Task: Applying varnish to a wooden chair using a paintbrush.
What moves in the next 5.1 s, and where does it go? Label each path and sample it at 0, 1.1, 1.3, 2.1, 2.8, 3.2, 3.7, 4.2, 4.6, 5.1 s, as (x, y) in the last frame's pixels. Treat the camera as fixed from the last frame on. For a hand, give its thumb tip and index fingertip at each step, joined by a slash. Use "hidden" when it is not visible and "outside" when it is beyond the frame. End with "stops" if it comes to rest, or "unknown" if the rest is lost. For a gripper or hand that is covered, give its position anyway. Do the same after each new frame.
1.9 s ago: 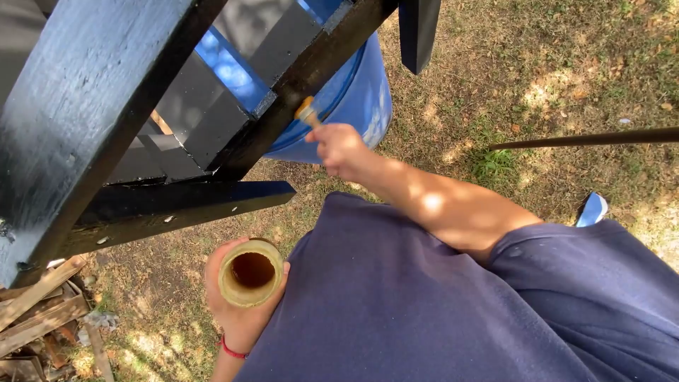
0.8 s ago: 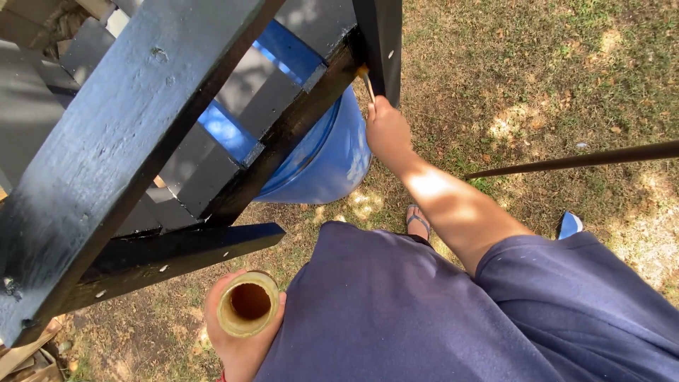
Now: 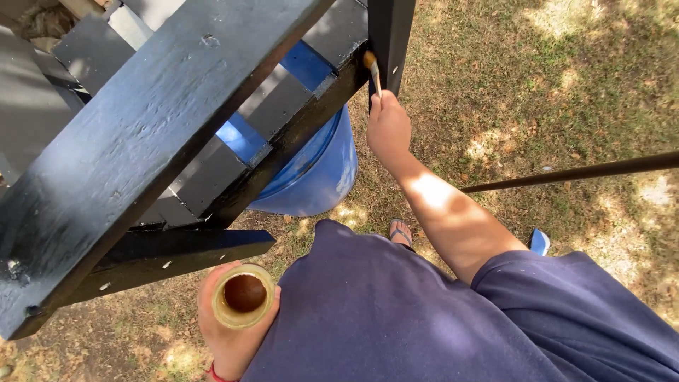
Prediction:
glass jar of varnish: (243, 296) (233, 314) (231, 317) (216, 338) (217, 353) outside (229, 332) (225, 321) (238, 308) (212, 326)
wooden-handled paintbrush: (377, 81) (310, 144) (368, 94) (313, 159) (276, 186) (243, 233) (249, 218) (309, 139) (256, 180) (258, 172)
left hand: (278, 290)/(236, 267) (261, 309)/(221, 289) (259, 312)/(216, 293) (246, 325)/(203, 311) (243, 340)/(195, 334) (229, 369)/(171, 368) (255, 328)/(209, 313) (253, 319)/(205, 300) (260, 307)/(219, 286) (240, 320)/(191, 303)
right hand: (377, 97)/(374, 108) (328, 159)/(318, 157) (373, 111)/(375, 120) (325, 170)/(323, 167) (281, 206)/(285, 206) (258, 245)/(264, 238) (266, 228)/(277, 225) (319, 158)/(325, 154) (269, 191)/(285, 191) (264, 171)/(270, 168)

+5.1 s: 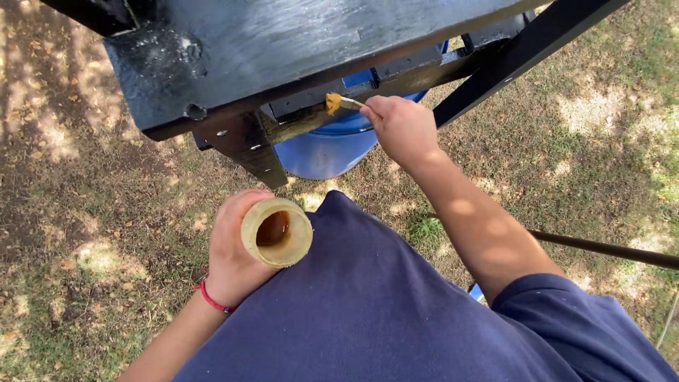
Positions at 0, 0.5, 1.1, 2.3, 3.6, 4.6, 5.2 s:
glass jar of varnish: (277, 232) (276, 234) (294, 226) (303, 226) (320, 280) outside outside
wooden-handled paintbrush: (355, 105) (361, 106) (447, 90) (466, 106) (520, 316) outside outside
left hand: (301, 239)/(269, 199) (297, 240)/(266, 201) (316, 234)/(292, 194) (334, 232)/(302, 190) (343, 295)/(324, 252) outside outside
right hand: (365, 108)/(367, 108) (363, 110)/(369, 117) (453, 102)/(435, 110) (461, 132)/(453, 124) (537, 371)/(533, 328) outside outside

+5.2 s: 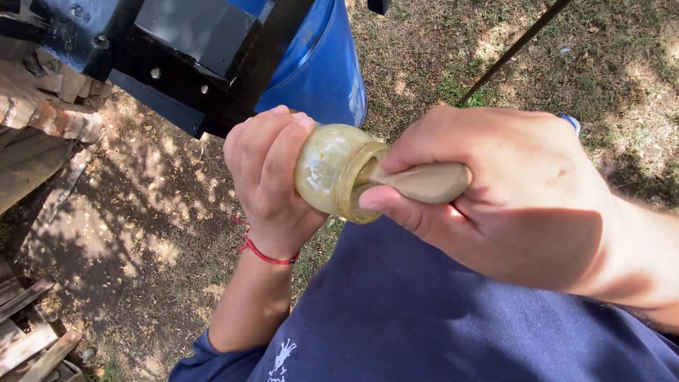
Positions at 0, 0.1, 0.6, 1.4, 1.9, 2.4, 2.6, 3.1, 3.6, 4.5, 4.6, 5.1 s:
glass jar of varnish: (339, 172) (340, 169) (341, 166) (335, 154) (329, 131) (344, 73) (354, 27) (354, 15) (303, 71) (296, 62) (295, 60) (295, 67)
wooden-handled paintbrush: (408, 183) (398, 184) (423, 159) (388, 164) (409, 117) (412, 47) outside outside outside outside outside outside
left hand: (324, 143)/(305, 127) (330, 155)/(311, 123) (318, 157)/(305, 123) (324, 153)/(305, 115) (336, 130)/(300, 98) (354, 86)/(315, 49) (363, 58)/(330, 3) (381, 27)/outside (327, 81)/(297, 46) (322, 72)/(286, 34) (322, 71)/(284, 33) (323, 75)/(285, 39)
right hand: (371, 201)/(394, 185) (370, 203)/(392, 187) (397, 162)/(389, 159) (368, 174)/(375, 168) (439, 107)/(424, 104) (415, 72)/(425, 56) outside outside outside outside outside outside

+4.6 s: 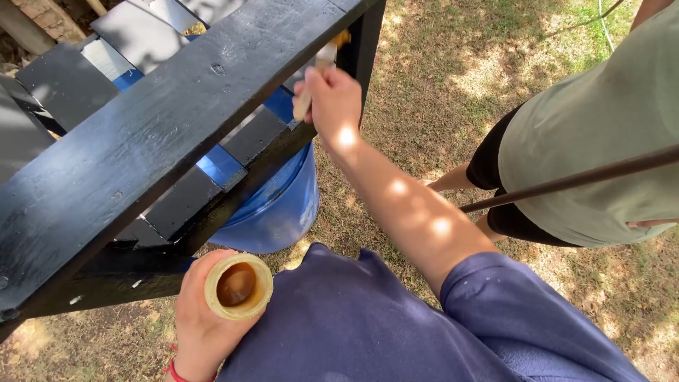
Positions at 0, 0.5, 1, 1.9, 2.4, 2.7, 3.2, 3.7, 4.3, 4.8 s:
glass jar of varnish: (239, 286) (238, 288) (233, 290) (234, 284) (228, 290) (232, 292) (228, 294) (222, 298) (224, 299) (222, 304)
wooden-handled paintbrush: (317, 70) (324, 78) (333, 111) (337, 62) (332, 117) (335, 105) (331, 106) (334, 136) stops
left hand: (264, 299)/(234, 256) (265, 298)/(234, 257) (263, 296)/(227, 256) (262, 290)/(233, 254) (259, 295)/(225, 259) (263, 297)/(223, 259) (261, 295)/(222, 263) (256, 298)/(214, 268) (259, 301)/(216, 268) (258, 303)/(212, 273)
right hand: (309, 73)/(302, 89) (313, 80)/(310, 100) (322, 115)/(318, 119) (330, 72)/(319, 88) (324, 130)/(317, 138) (327, 110)/(320, 117) (324, 105)/(318, 108) (329, 138)/(330, 143) (336, 145)/(329, 152) (334, 143)/(328, 149)

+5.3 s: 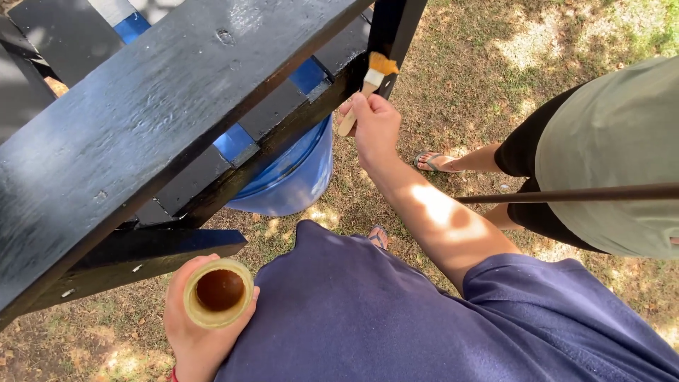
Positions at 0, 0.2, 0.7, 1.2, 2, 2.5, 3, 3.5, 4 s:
glass jar of varnish: (219, 293) (223, 293) (221, 296) (219, 298) (211, 307) (214, 305) (208, 316) (213, 308) (209, 308)
wooden-handled paintbrush: (367, 90) (365, 118) (363, 100) (358, 99) (347, 142) (353, 112) (345, 133) (353, 108) (351, 121)
left hand: (257, 293)/(212, 262) (261, 293)/(215, 260) (260, 296)/(214, 263) (258, 295)/(212, 266) (251, 301)/(206, 275) (254, 300)/(209, 271) (248, 306)/(204, 281) (254, 304)/(208, 274) (249, 304)/(203, 277)
right hand: (355, 96)/(346, 107) (358, 122)/(354, 123) (355, 109)/(371, 112) (351, 100)/(343, 107) (342, 145)/(342, 145) (349, 115)/(341, 121) (341, 133)/(339, 133) (349, 109)/(339, 117) (347, 118)/(344, 122)

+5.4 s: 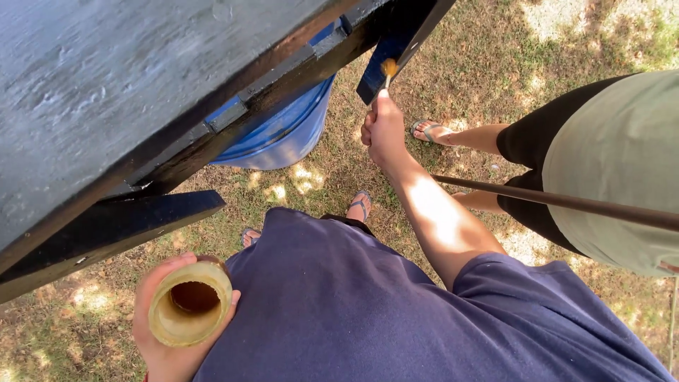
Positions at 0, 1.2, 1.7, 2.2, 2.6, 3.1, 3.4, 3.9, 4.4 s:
glass jar of varnish: (191, 302) (197, 327) (194, 326) (191, 343) (195, 330) (197, 331) (191, 339) (195, 323) (201, 319)
wooden-handled paintbrush: (385, 85) (346, 104) (349, 86) (342, 106) (346, 99) (346, 94) (339, 115) (357, 115) (357, 120)
left hand: (236, 296)/(186, 262) (245, 314)/(188, 289) (243, 312)/(181, 290) (236, 327)/(177, 306) (242, 310)/(183, 291) (243, 310)/(185, 292) (240, 325)/(180, 301) (243, 310)/(185, 286) (247, 304)/(194, 281)
right hand: (382, 91)/(376, 114) (341, 101)/(335, 107) (339, 89)/(334, 97) (338, 103)/(331, 109) (344, 92)/(335, 101) (342, 90)/(335, 105) (335, 111)/(329, 122) (357, 112)/(348, 118) (354, 119)/(347, 115)

